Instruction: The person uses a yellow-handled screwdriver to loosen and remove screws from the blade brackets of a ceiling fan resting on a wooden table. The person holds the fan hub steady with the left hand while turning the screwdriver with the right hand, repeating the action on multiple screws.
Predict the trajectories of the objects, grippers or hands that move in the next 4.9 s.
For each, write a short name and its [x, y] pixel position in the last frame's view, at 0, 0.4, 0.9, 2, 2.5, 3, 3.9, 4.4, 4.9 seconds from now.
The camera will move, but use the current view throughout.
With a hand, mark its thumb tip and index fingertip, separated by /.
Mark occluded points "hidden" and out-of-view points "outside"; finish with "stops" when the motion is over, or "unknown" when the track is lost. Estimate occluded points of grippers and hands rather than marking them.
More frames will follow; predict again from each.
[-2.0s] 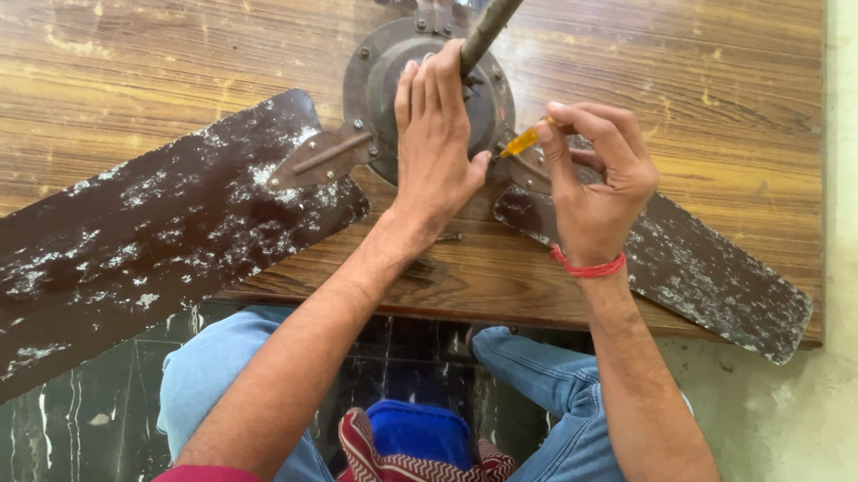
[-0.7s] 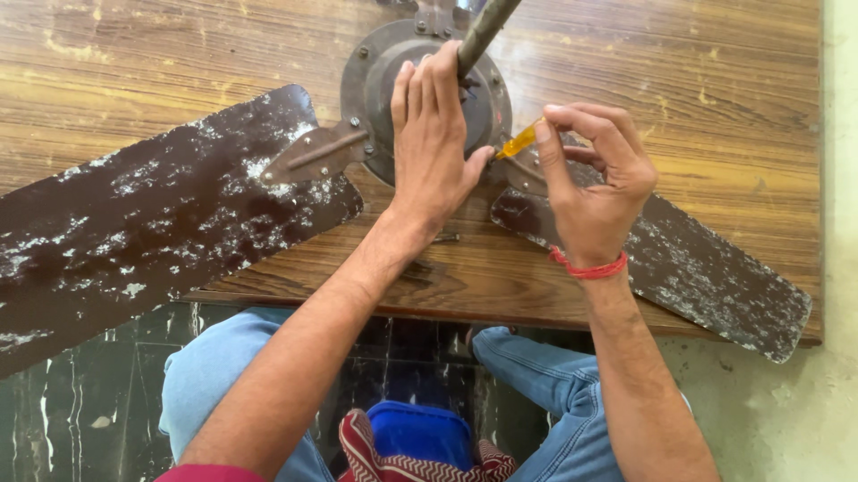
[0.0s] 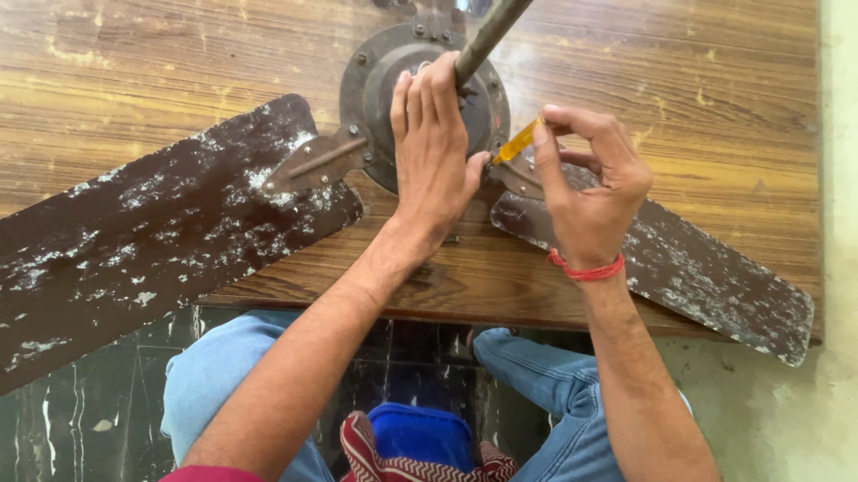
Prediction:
left hand: [487, 148]/[450, 53] [485, 150]/[453, 53] [485, 152]/[458, 50] [480, 155]/[457, 54] [473, 163]/[426, 61] [470, 162]/[416, 58] [477, 164]/[428, 74] [471, 165]/[439, 76] [475, 165]/[442, 77]
right hand: [539, 129]/[545, 110] [537, 131]/[547, 114] [546, 134]/[556, 114] [548, 142]/[557, 115] [538, 143]/[547, 118] [532, 144]/[545, 122] [524, 143]/[534, 118] [522, 150]/[537, 131] [540, 148]/[548, 123]

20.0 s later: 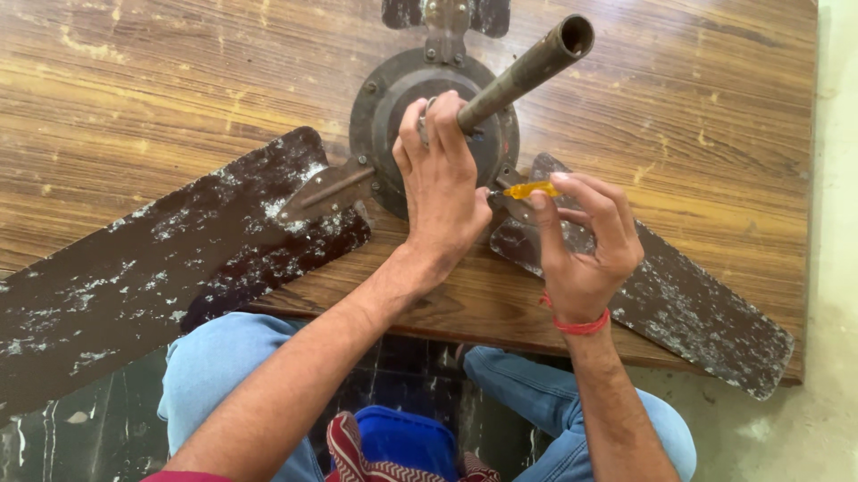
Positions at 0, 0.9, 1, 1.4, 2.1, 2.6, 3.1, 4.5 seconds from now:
yellow-handled screwdriver: [526, 190] [547, 240] hidden hidden hidden hidden hidden hidden
worn brown fan blade: [657, 285] [657, 285] [657, 285] [657, 285] [657, 285] [657, 285] [657, 285] [679, 281]
left hand: [458, 174]/[460, 99] [463, 176]/[459, 99] [464, 174]/[459, 97] [478, 184]/[461, 96] [467, 179]/[460, 98] [467, 181]/[457, 96] [460, 177]/[457, 95] [478, 182]/[462, 90]
right hand: [537, 194]/[557, 176] [566, 192]/[545, 184] [531, 205]/[523, 188] [497, 204]/[499, 187] [480, 254]/[477, 234] [454, 255]/[455, 235] [452, 259]/[455, 240] [529, 190]/[552, 161]

